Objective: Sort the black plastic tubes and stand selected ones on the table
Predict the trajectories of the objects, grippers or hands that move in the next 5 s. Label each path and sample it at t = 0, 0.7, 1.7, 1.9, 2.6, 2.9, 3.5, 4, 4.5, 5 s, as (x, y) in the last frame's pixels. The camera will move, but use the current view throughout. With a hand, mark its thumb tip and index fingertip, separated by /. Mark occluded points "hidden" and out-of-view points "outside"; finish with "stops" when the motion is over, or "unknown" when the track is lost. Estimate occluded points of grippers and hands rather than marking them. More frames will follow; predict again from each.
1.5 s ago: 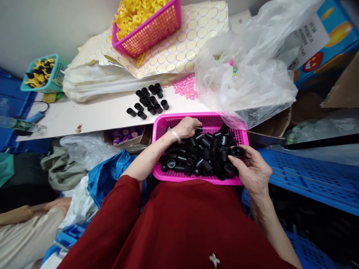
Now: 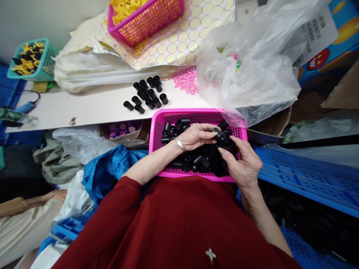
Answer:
black plastic tube: (230, 146) (229, 148) (226, 146) (224, 150) (219, 141) (218, 140) (224, 146) hidden hidden hidden
black plastic tube: (220, 137) (219, 138) (217, 143) (182, 119) (149, 108) (152, 99) hidden hidden hidden hidden
left hand: (219, 135)/(220, 130) (220, 140)/(220, 132) (225, 150)/(225, 138) (187, 123)/(184, 116) (156, 106)/(148, 106) (161, 102)/(150, 100) (168, 101)/(168, 88) (194, 119)/(197, 120) (210, 133)/(208, 134) (216, 128)/(216, 125)
right hand: (220, 148)/(227, 135) (222, 149)/(224, 137) (217, 151)/(226, 136) (222, 148)/(228, 140) (218, 146)/(221, 142) (217, 145)/(219, 141) (218, 146)/(220, 143) (209, 145)/(202, 141) (227, 149)/(236, 141) (228, 151)/(235, 143)

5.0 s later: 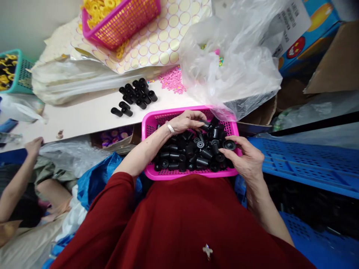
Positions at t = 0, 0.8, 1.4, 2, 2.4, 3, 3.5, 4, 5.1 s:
black plastic tube: (229, 145) (228, 140) (229, 141) (229, 142) (236, 145) (231, 157) (213, 148) (239, 158) (222, 157)
left hand: (206, 127)/(206, 123) (204, 131)/(206, 121) (199, 136)/(202, 134) (198, 141)/(204, 137) (196, 134)/(203, 129) (190, 153)/(197, 146) (200, 133)/(200, 133) (196, 151)/(199, 144) (205, 160)/(199, 158)
right hand: (220, 148)/(226, 139) (219, 144)/(225, 134) (221, 146)/(226, 137) (220, 145)/(225, 135) (227, 148)/(233, 138) (224, 160)/(229, 151) (204, 153)/(208, 142) (232, 159)/(239, 151) (216, 162)/(221, 150)

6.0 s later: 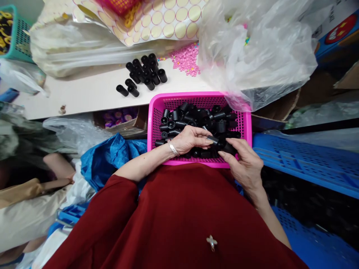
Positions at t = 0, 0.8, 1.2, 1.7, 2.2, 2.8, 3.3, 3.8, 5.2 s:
black plastic tube: (229, 149) (235, 135) hidden hidden hidden hidden hidden hidden hidden
black plastic tube: (213, 140) (165, 93) (145, 91) stops
black plastic tube: hidden hidden (222, 125) (240, 133) (238, 136) (257, 144) (252, 146) (244, 146) (264, 156)
left hand: (215, 144)/(213, 138) (173, 97)/(168, 89) (152, 93)/(146, 94) (206, 123)/(204, 121) (215, 130)/(218, 123) (208, 147)/(212, 146) (216, 141)/(216, 141) (223, 133)/(219, 126) (214, 143)/(220, 142)
right hand: (220, 151)/(222, 140) (234, 139)/(242, 131) (218, 129)/(223, 125) (231, 137)/(241, 127) (231, 141)/(239, 132) (247, 145)/(259, 139) (242, 147)/(251, 140) (236, 150)/(243, 140) (254, 157)/(261, 150)

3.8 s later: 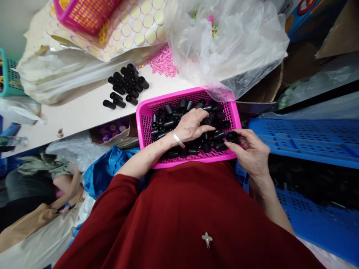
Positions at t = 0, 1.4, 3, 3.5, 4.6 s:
black plastic tube: (232, 137) (254, 143) (247, 146) (246, 145) hidden
left hand: (210, 128)/(207, 122) (206, 139)/(212, 136) unknown
right hand: (224, 142)/(230, 131) (244, 146)/(250, 138) (238, 147)/(242, 138) (237, 147)/(242, 139) (191, 150)/(185, 146)

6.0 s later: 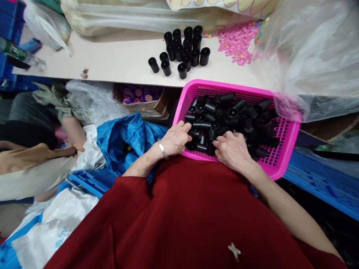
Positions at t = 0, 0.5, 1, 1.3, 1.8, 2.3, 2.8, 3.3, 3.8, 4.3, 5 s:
black plastic tube: hidden hidden hidden (202, 133) (214, 129) (218, 135) (162, 83) (140, 67) stops
black plastic tube: hidden hidden (233, 136) (232, 140) (228, 142) (228, 143) hidden hidden hidden hidden hidden
left hand: (184, 140)/(185, 143) (181, 138)/(186, 138) (184, 138)/(187, 136) (208, 144)/(205, 131) (216, 127)/(210, 124) (224, 140)/(217, 130) (170, 83)/(159, 75) (145, 54)/(144, 71) (187, 136)/(188, 139) (191, 132)/(192, 133) (206, 118)/(211, 115)
right hand: (217, 147)/(218, 152) (212, 145)/(209, 147) (225, 139)/(230, 129) (224, 145)/(232, 134) (216, 146)/(222, 134) (216, 144)/(219, 134) (241, 134)/(250, 127) (205, 132)/(205, 127) (236, 138)/(239, 130) (234, 145)/(241, 135) (232, 139)/(242, 125)

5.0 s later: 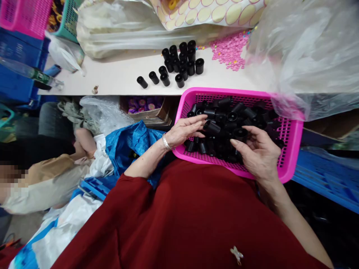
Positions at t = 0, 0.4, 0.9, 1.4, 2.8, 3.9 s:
black plastic tube: (240, 134) (230, 141) (232, 142) (215, 146) (254, 146) (257, 158)
black plastic tube: hidden hidden hidden hidden (221, 143) (224, 150)
left hand: (202, 123)/(207, 119) (185, 144)/(188, 144) (203, 131)/(206, 120) (191, 152)/(197, 149) (216, 147)/(220, 138) (227, 157)/(228, 156)
right hand: (230, 141)/(239, 127) (223, 149)/(229, 136) (226, 148)/(231, 136) (211, 150)/(211, 139) (245, 152)/(255, 142) (247, 161)/(253, 148)

